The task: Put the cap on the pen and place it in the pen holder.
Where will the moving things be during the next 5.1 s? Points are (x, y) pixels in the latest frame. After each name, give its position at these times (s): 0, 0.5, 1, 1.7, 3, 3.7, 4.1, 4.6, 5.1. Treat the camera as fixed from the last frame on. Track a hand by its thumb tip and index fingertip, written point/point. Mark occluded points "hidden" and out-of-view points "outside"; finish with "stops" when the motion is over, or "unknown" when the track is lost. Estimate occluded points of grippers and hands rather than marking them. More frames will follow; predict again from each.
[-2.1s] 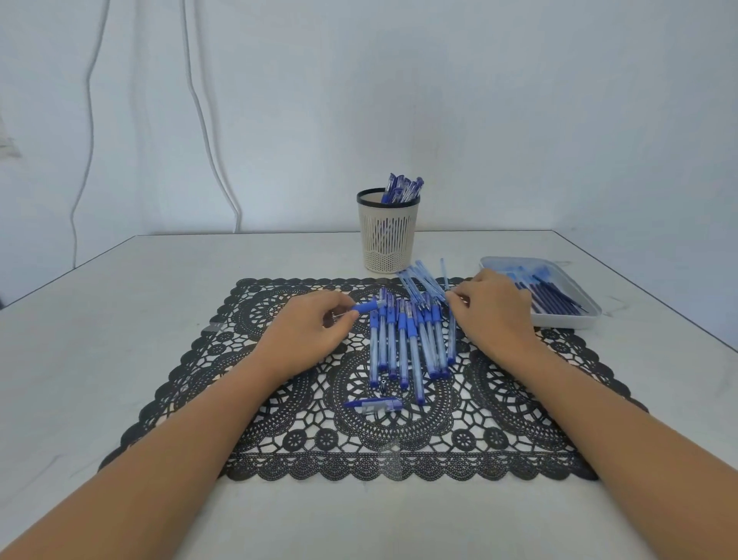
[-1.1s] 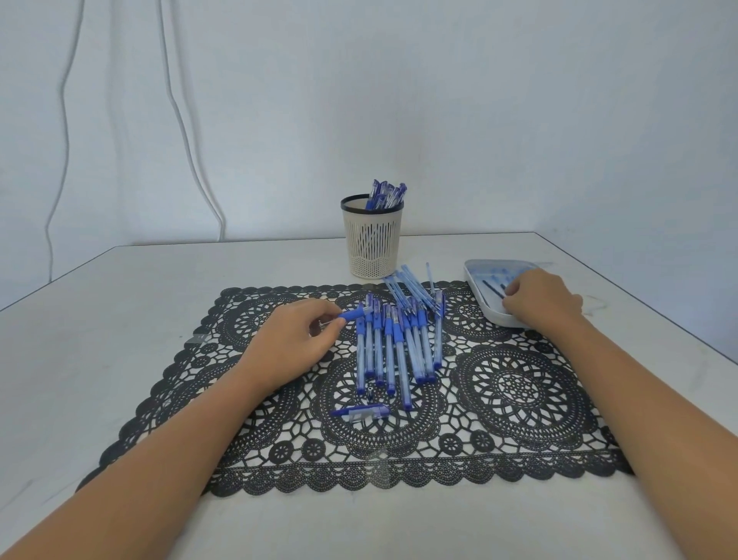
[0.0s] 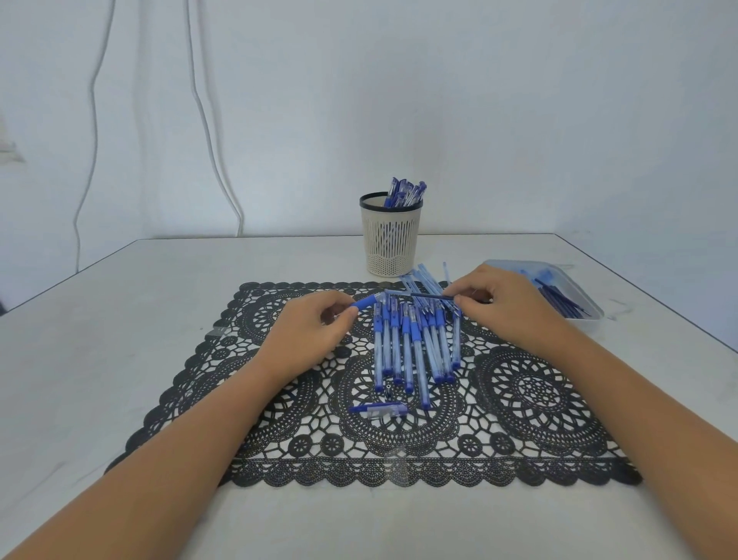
blue-grip pen: (352, 307) (362, 320) (368, 319) (357, 314) (376, 320) (379, 321) (380, 321) (383, 318) (362, 311)
dark blue ink refill: (426, 296) (428, 309) (409, 311) hidden hidden hidden hidden hidden hidden
small silver pen tip: hidden hidden hidden (392, 381) (414, 311) (418, 316) (418, 315) (417, 315) (397, 302)
left hand: (355, 308)/(361, 306) (373, 322)/(372, 317) (376, 322)/(380, 313) (365, 315)/(368, 304) (382, 322)/(386, 315) (385, 325)/(390, 319) (389, 324)/(391, 319) (388, 321)/(389, 314) (366, 313)/(367, 305)
right hand: (455, 292)/(439, 292) (453, 298)/(432, 299) (429, 300)/(419, 294) (382, 382)/(369, 377) (413, 298)/(413, 317) (414, 294)/(417, 325) (408, 312)/(412, 319) (415, 295)/(432, 331) (370, 406)/(358, 379)

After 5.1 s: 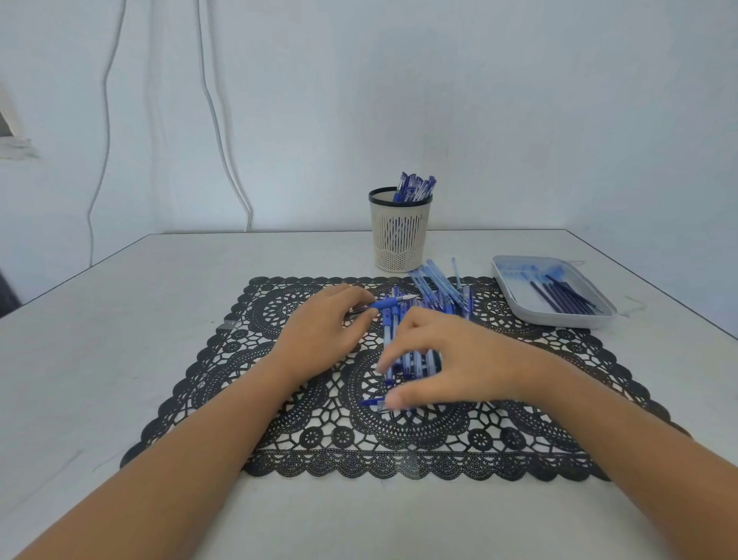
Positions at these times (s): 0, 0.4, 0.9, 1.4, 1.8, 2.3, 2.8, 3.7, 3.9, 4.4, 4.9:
blue-grip pen: (371, 306) (375, 309) (382, 310) (380, 310) (393, 314) (393, 313) (359, 172) (404, 190) stops
blue-grip pen: (387, 337) (387, 337) (387, 337) (387, 337) (387, 337) (387, 337) (387, 337) (387, 337) (387, 337) (381, 348) (378, 294)
clear and blue pen cap: (384, 402) (431, 318) (448, 299) (450, 297) (440, 307) (428, 305) (366, 122) (408, 179) stops
left hand: (375, 308)/(376, 300) (380, 310)/(382, 302) (389, 314)/(391, 305) (388, 311)/(390, 302) (397, 317)/(402, 309) (396, 315)/(404, 310) (365, 154)/(362, 152) (380, 194)/(384, 198) (384, 272)/(383, 277) (383, 322)/(365, 325) (375, 299)/(369, 300)
right hand: (381, 399)/(369, 372) (414, 325)/(406, 327) (436, 297)/(424, 295) (441, 293)/(427, 294) (425, 307)/(414, 309) (418, 305)/(405, 303) (446, 308)/(448, 286) (448, 305)/(446, 285) (448, 304)/(446, 286) (448, 306)/(446, 285) (442, 296)/(435, 270)

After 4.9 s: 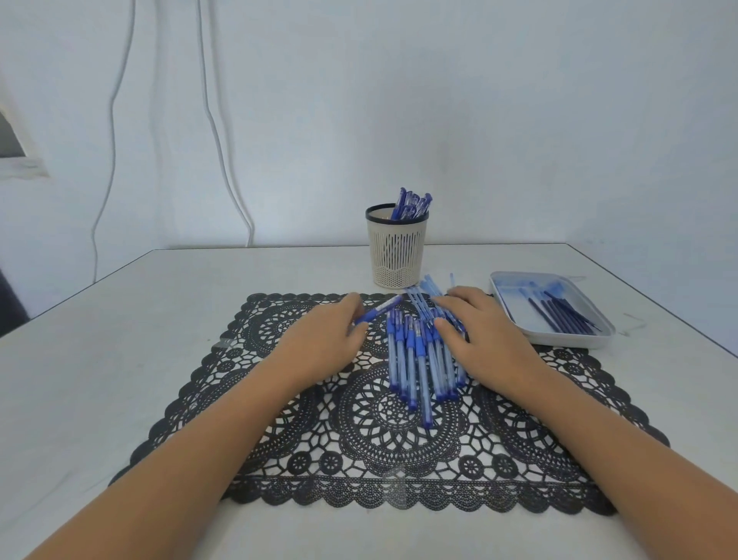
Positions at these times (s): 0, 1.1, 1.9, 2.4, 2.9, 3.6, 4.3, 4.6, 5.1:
blue-grip pen: (371, 314) (362, 319) (369, 324) (382, 330) (380, 330) (372, 328) (371, 334) (367, 330) (360, 328)
clear and blue pen cap: hidden (430, 317) (376, 408) stops
small silver pen tip: hidden (397, 314) (407, 317) (410, 327) (416, 327) (423, 320) (409, 345) (402, 356) (391, 376)
left hand: (368, 319)/(363, 319) (370, 321)/(370, 314) (381, 327)/(381, 318) (388, 329)/(396, 323) (388, 331)/(394, 323) (378, 328)/(384, 321) (378, 334)/(382, 330) (374, 331)/(378, 327) (367, 328)/(370, 324)
right hand: (436, 315)/(429, 289) (419, 313)/(415, 324) (420, 299)/(426, 325) (400, 318)/(406, 331) (411, 329)/(409, 322) (419, 321)/(416, 311) (436, 324)/(411, 328) (442, 317)/(421, 306) (384, 375)/(380, 377)

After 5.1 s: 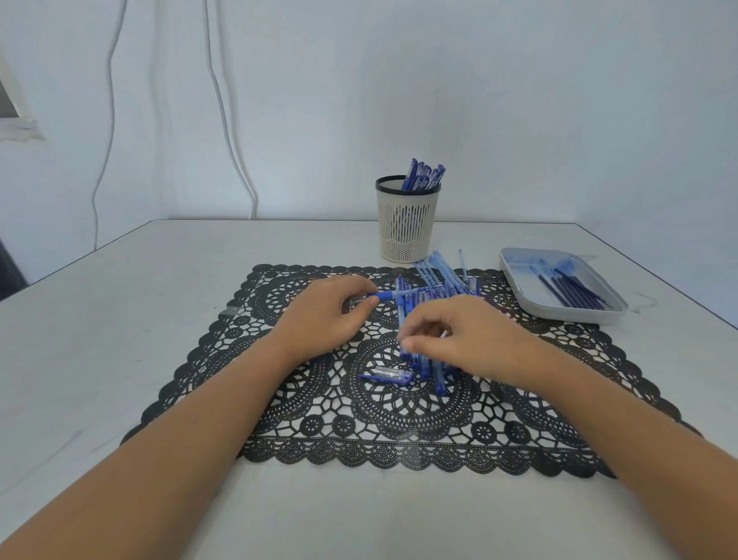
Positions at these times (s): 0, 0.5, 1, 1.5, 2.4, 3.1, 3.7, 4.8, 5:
blue-grip pen: (370, 298) (373, 299) (380, 298) (355, 286) (366, 294) (367, 290) (369, 286) (371, 288) (382, 295)
dark blue ink refill: hidden hidden hidden hidden (557, 282) (480, 244) (431, 277) (434, 281) (434, 290)
empty pale blue refill: (415, 291) (418, 292) (425, 294) (479, 258) hidden hidden hidden hidden hidden
left hand: (378, 297)/(381, 294) (381, 298)/(383, 295) (388, 298)/(390, 295) (364, 286)/(365, 279) (373, 293)/(374, 286) (372, 291)/(386, 271) (368, 289)/(388, 266) (371, 291)/(392, 269) (381, 298)/(402, 280)
right hand: (397, 343)/(393, 345) (397, 342)/(384, 341) (445, 288)/(433, 289) (524, 252)/(512, 255) (560, 288)/(564, 293) (505, 253)/(497, 249) (466, 270)/(449, 271) (470, 275)/(451, 275) (453, 284)/(434, 285)

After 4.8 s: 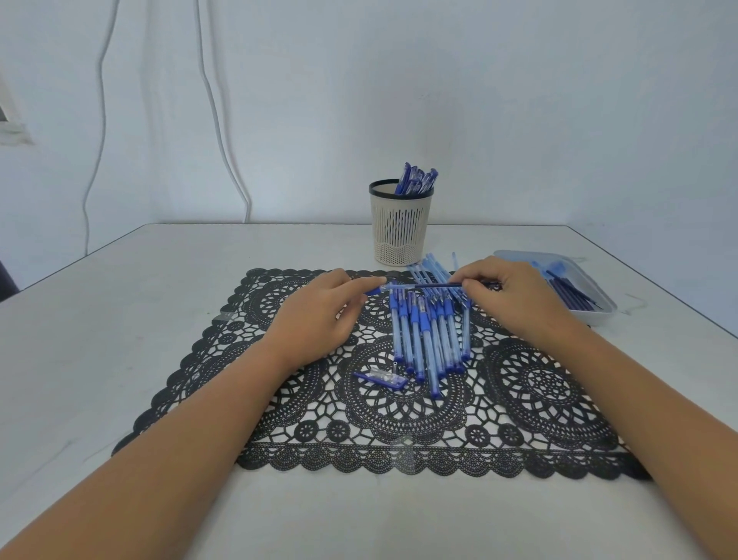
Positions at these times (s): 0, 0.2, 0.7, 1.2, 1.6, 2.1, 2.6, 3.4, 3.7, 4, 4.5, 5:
blue-grip pen: (366, 292) (376, 300) (378, 298) (368, 293) (370, 294) (377, 299) (388, 305) (390, 307) (392, 309) (392, 308) (370, 295) (373, 297)
clear and blue pen cap: (382, 379) (382, 379) (382, 379) (382, 379) (382, 379) (382, 379) (382, 379) (382, 379) (382, 379) (382, 379) (382, 379) (426, 298)
small silver pen tip: hidden hidden hidden hidden (400, 323) (426, 288) (425, 296) (423, 302) (425, 305) (422, 304) (399, 288) (403, 290)
left hand: (365, 296)/(386, 273) (375, 303)/(395, 284) (388, 301)/(393, 287) (377, 294)/(382, 281) (378, 297)/(384, 285) (385, 301)/(392, 289) (397, 307)/(403, 293) (398, 310)/(405, 297) (401, 311)/(407, 299) (398, 310)/(406, 296) (376, 299)/(384, 283) (378, 299)/(386, 286)
right hand: (463, 279)/(444, 278) (446, 287)/(428, 289) (429, 294)/(426, 298) (409, 339)/(388, 338) (396, 325)/(385, 326) (431, 283)/(424, 279) (428, 275)/(427, 302) (422, 286)/(428, 311) (423, 283)/(431, 313) (419, 300)/(422, 306) (389, 325)/(390, 307) (423, 294)/(421, 311)

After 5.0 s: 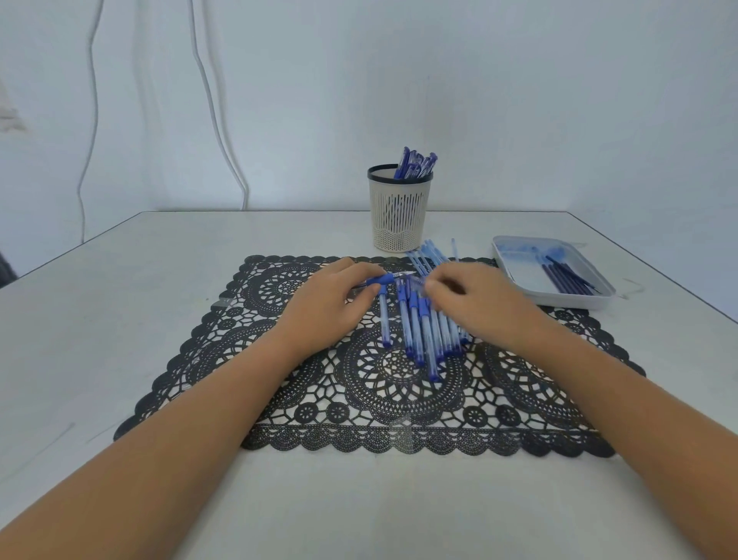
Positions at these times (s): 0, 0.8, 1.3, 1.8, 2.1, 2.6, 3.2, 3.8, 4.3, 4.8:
blue-grip pen: (371, 282) (387, 293) (394, 292) (369, 218) (363, 101) (398, 171) hidden hidden hidden hidden
blue-grip pen: (384, 311) (384, 311) (384, 311) (384, 311) (384, 311) (384, 311) (387, 306) (382, 290) (389, 303) (392, 303)
clear and blue pen cap: (424, 283) (418, 286) (416, 287) (384, 195) (357, 52) (400, 165) hidden hidden hidden hidden
left hand: (377, 284)/(384, 271) (402, 298)/(401, 286) (404, 294)/(407, 308) (377, 219)/(378, 214) (362, 80)/(366, 77) (389, 163)/(389, 168) (391, 285)/(373, 291) (385, 296)/(383, 284) (394, 311)/(394, 304) (393, 311)/(396, 303)
right hand: (421, 278)/(420, 296) (423, 276)/(414, 291) (419, 279)/(412, 285) (444, 281)/(438, 265) (441, 286)/(434, 267) (440, 285)/(433, 266) (443, 288)/(434, 270) (408, 298)/(403, 269) (399, 305)/(400, 304) (390, 306)/(398, 317)

